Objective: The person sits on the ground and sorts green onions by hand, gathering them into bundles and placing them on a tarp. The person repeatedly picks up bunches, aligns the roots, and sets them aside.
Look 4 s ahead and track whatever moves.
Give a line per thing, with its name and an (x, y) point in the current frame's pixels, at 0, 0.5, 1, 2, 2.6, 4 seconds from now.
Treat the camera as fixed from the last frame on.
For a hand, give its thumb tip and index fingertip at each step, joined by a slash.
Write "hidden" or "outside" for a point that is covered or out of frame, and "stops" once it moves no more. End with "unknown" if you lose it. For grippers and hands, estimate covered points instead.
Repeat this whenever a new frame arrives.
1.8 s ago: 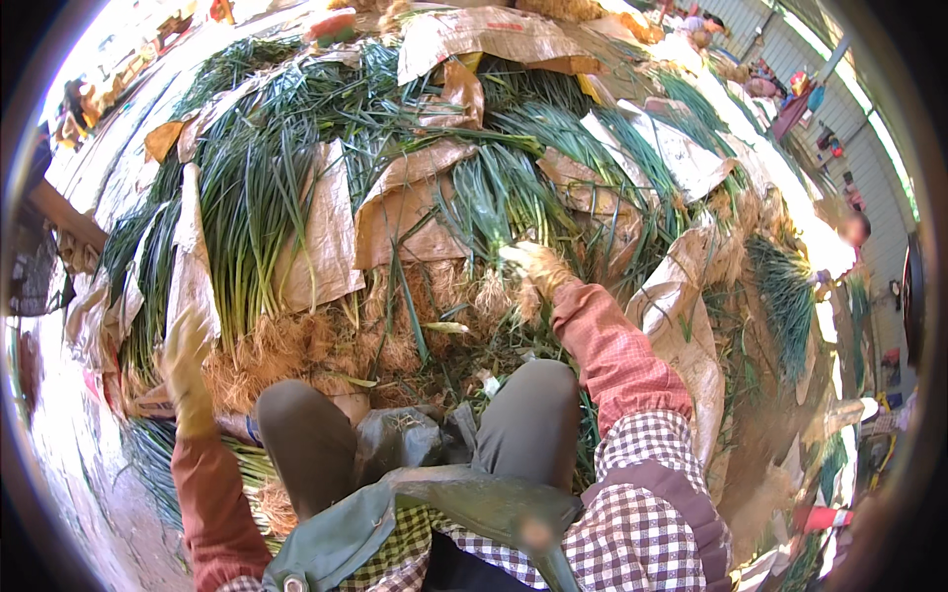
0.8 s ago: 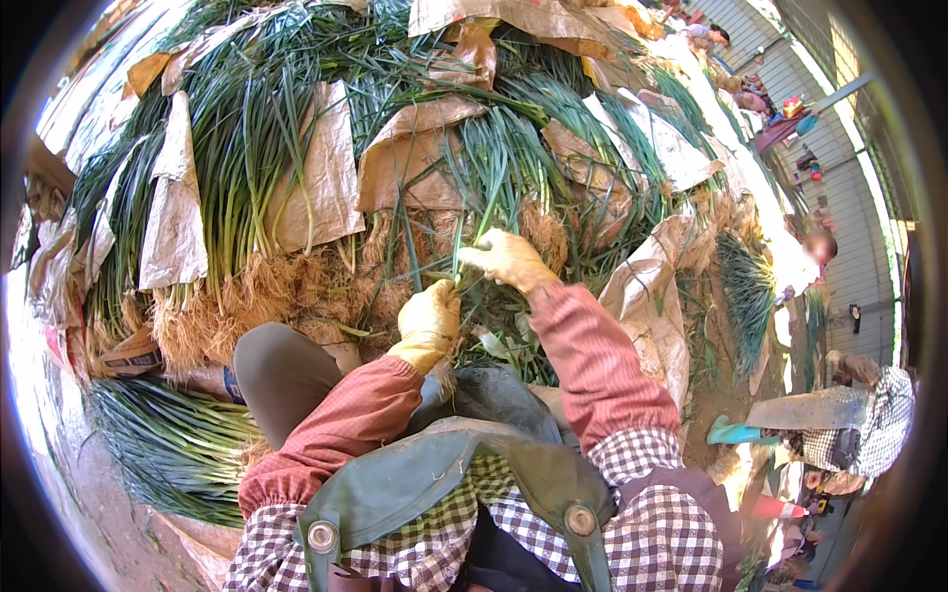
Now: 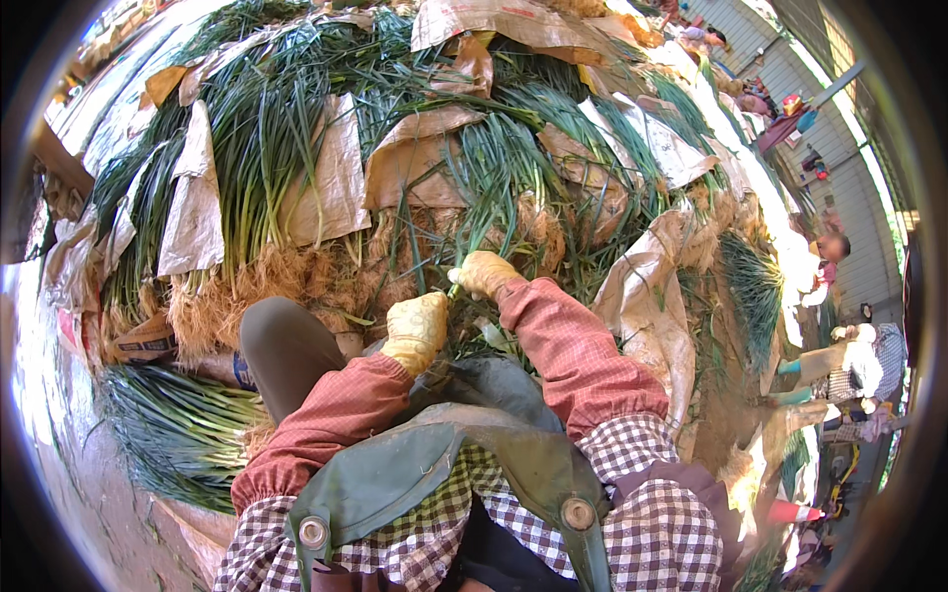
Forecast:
bunch of green onions: (462, 255) (437, 237) (438, 251) (444, 242) (411, 244) (443, 257)
left hand: (444, 315)/(435, 312) (453, 292)/(455, 293) (450, 292)/(448, 305) (447, 307)/(448, 311) (423, 287)/(435, 308) (439, 302)/(434, 295)
right hand: (447, 273)/(465, 279) (416, 274)/(419, 270) (486, 270)/(485, 276) (445, 267)/(439, 275) (492, 227)/(506, 215) (456, 268)/(473, 280)

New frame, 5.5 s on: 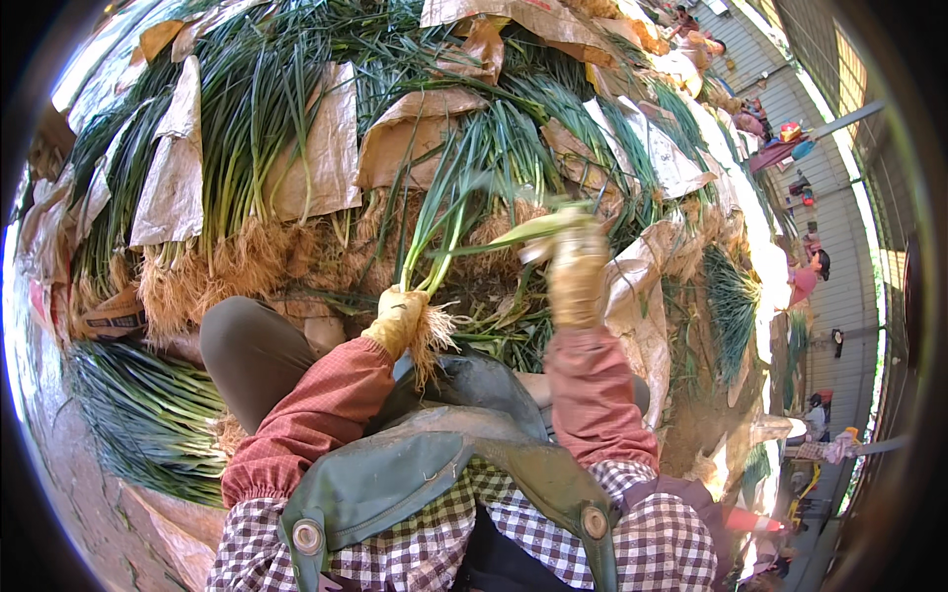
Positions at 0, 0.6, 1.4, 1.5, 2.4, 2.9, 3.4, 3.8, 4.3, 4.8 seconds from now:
bunch of green onions: (432, 249) (446, 246) (445, 249) (455, 247) (450, 242) (449, 269) (431, 237) (405, 214) (412, 222) (426, 245)
left hand: (425, 292)/(424, 288) (438, 295)/(437, 285) (446, 293)/(448, 287) (442, 286)/(445, 284) (447, 295)/(446, 297) (455, 321)/(458, 326) (434, 284)/(438, 284) (423, 266)/(427, 274) (432, 276)/(439, 269) (437, 294)/(441, 291)
right hand: (555, 224)/(547, 215) (448, 257)/(455, 266) (467, 272)/(459, 275) (458, 287)/(450, 289) (462, 288)/(451, 298) (465, 230)/(452, 238) (549, 221)/(573, 225) (514, 174)/(518, 170) (494, 228)/(508, 229) (473, 246)/(475, 243)

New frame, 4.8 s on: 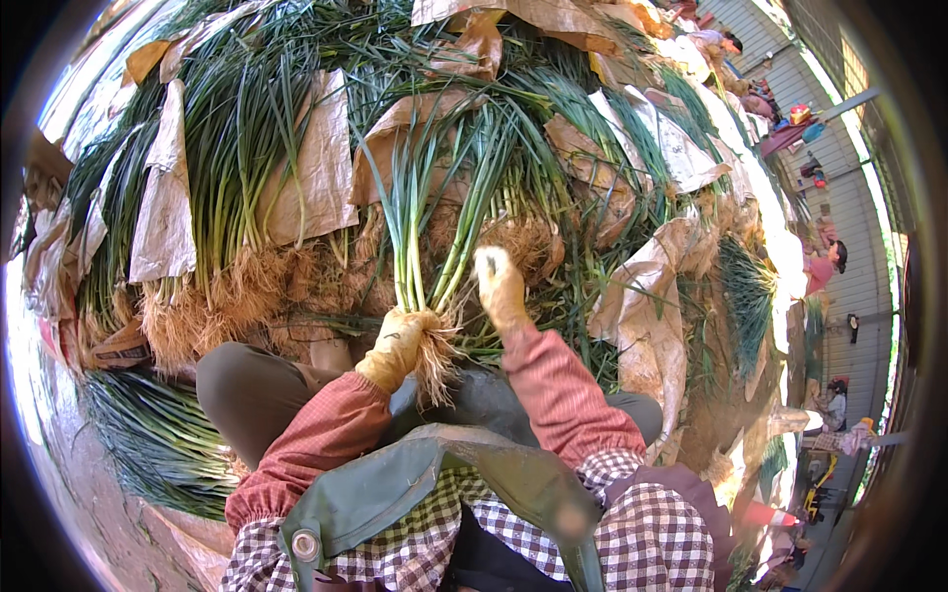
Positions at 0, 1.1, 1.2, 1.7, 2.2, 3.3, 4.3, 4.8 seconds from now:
left hand: (436, 317)/(441, 314) (447, 332)/(454, 323) (448, 332)/(455, 326) (449, 334)/(455, 329) (455, 350)/(465, 353) (433, 316)/(435, 310) (443, 324)/(450, 324) (444, 336)/(442, 332)
right hand: (473, 262)/(476, 257) (463, 277)/(458, 279) (468, 282)/(462, 285) (469, 305)/(463, 312) (469, 234)/(464, 242) (477, 292)/(469, 297) (454, 258)/(454, 260) (464, 265)/(445, 274)

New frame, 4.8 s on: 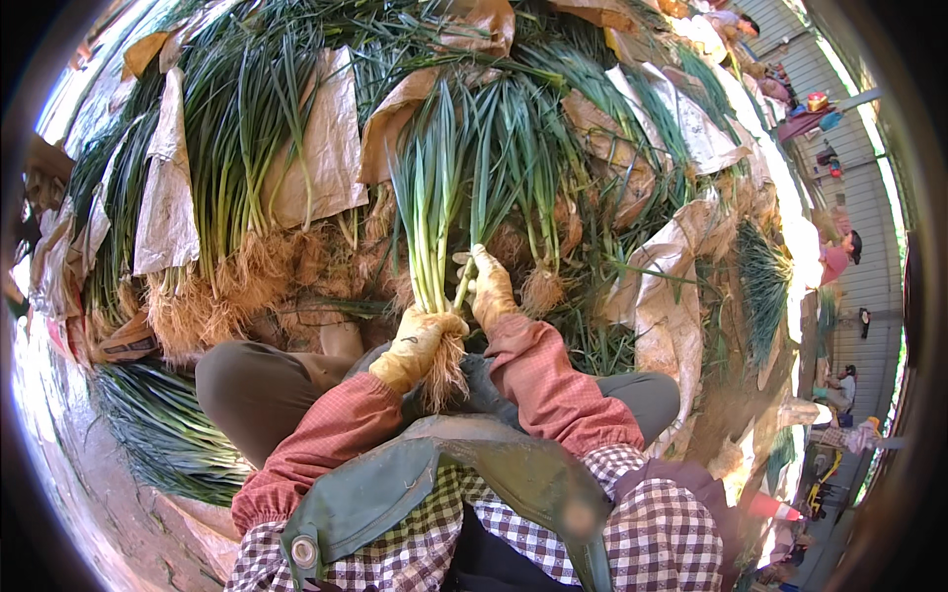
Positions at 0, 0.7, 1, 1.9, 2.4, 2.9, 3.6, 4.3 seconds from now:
bunch of green onions: (438, 249) (441, 251) (432, 252) (411, 238) (436, 241) (438, 245) (445, 245) (446, 242)
left hand: (457, 321)/(455, 316) (462, 329)/(464, 310) (457, 331)/(456, 317) (430, 303)/(425, 290) (453, 308)/(451, 298) (456, 312)/(460, 309) (455, 326)/(464, 312) (457, 320)/(460, 312)
right hand: (477, 245)/(458, 255) (448, 297)/(449, 304) (451, 292)/(455, 294) (444, 263)/(449, 266) (461, 248)/(464, 247) (500, 268)/(491, 269) (490, 250)/(477, 253) (470, 273)/(470, 276)

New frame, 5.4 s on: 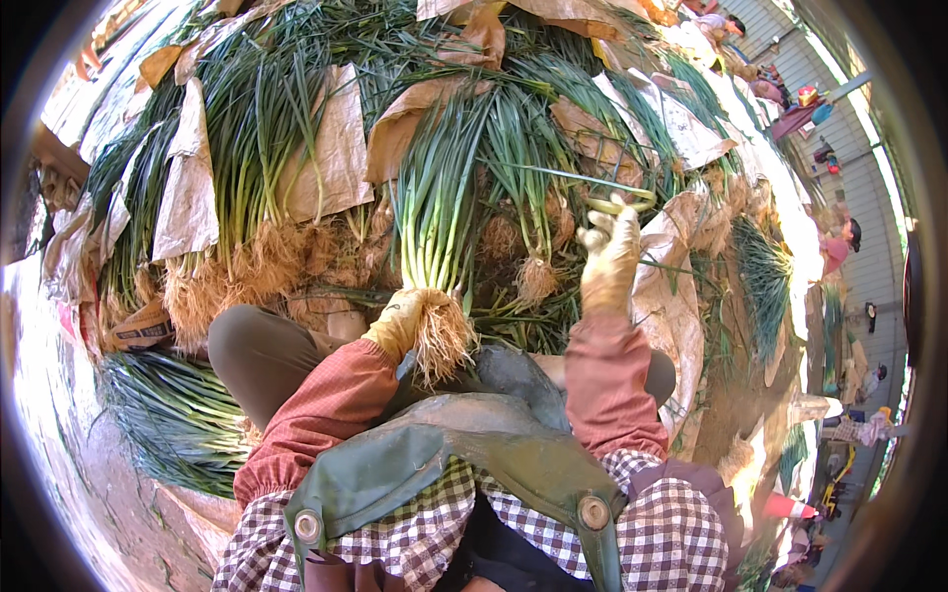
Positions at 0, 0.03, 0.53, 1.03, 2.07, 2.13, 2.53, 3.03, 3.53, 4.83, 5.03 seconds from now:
bunch of green onions: (436, 234) (442, 233) (431, 236) (434, 236) (433, 227) (438, 225) (433, 225) (414, 226) (414, 232) (429, 239) (421, 236)
left hand: (447, 296)/(451, 294) (449, 296)/(455, 295) (446, 303)/(454, 298) (445, 301)/(448, 304) (452, 294)/(451, 287) (454, 294)/(455, 287) (437, 288)/(440, 274) (436, 293)/(436, 280) stops
right hand: (610, 209)/(593, 210) (614, 218)/(597, 220) (461, 279)/(457, 283) (460, 252)/(467, 257) (465, 261)/(466, 276) (469, 259)/(473, 273) (532, 211)/(526, 209) (545, 121)/(559, 115) (444, 294)/(440, 292) (459, 254)/(463, 273) (452, 256)/(456, 260)

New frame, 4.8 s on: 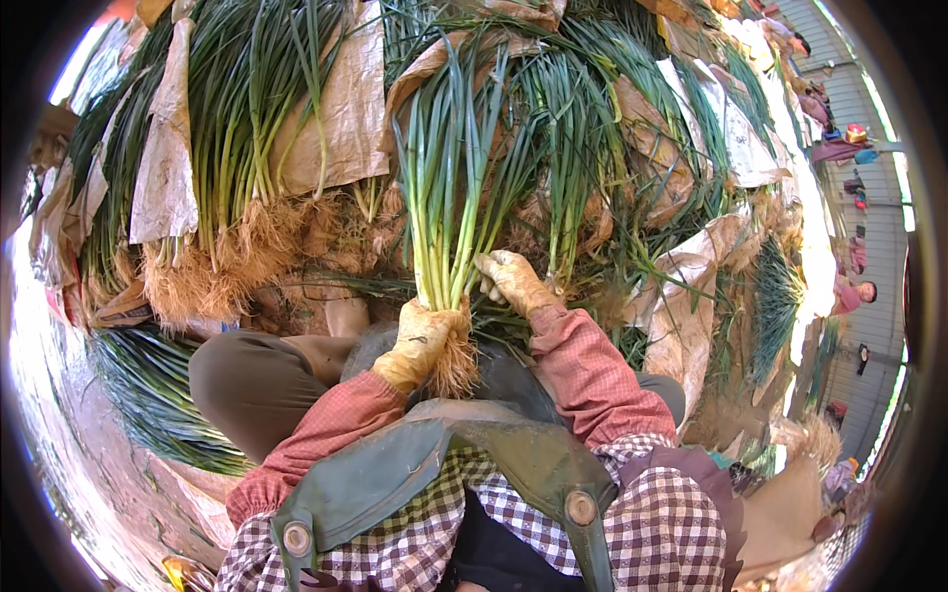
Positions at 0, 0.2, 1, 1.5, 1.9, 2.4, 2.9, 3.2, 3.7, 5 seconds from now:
bunch of green onions: (447, 234) (439, 232) (440, 236) (457, 229) (446, 224) (469, 216) (437, 218) (460, 227) (454, 229) (453, 233)
left hand: (461, 318)/(463, 296) (456, 315)/(458, 296) (454, 317)/(457, 298) (470, 322)/(472, 313) (468, 310)/(475, 300) (464, 329)/(485, 285) (461, 303)/(464, 283) (477, 302)/(480, 289) (464, 300)/(476, 293) (460, 310)/(469, 306)
right hand: (480, 253)/(480, 272) (472, 259)/(475, 261) (465, 282)/(468, 280) (478, 282)/(470, 278) (512, 274)/(497, 277) (652, 87)/(647, 91) (528, 244)/(534, 244) (487, 255)/(483, 253) (490, 247)/(468, 252) (491, 284)/(495, 268)

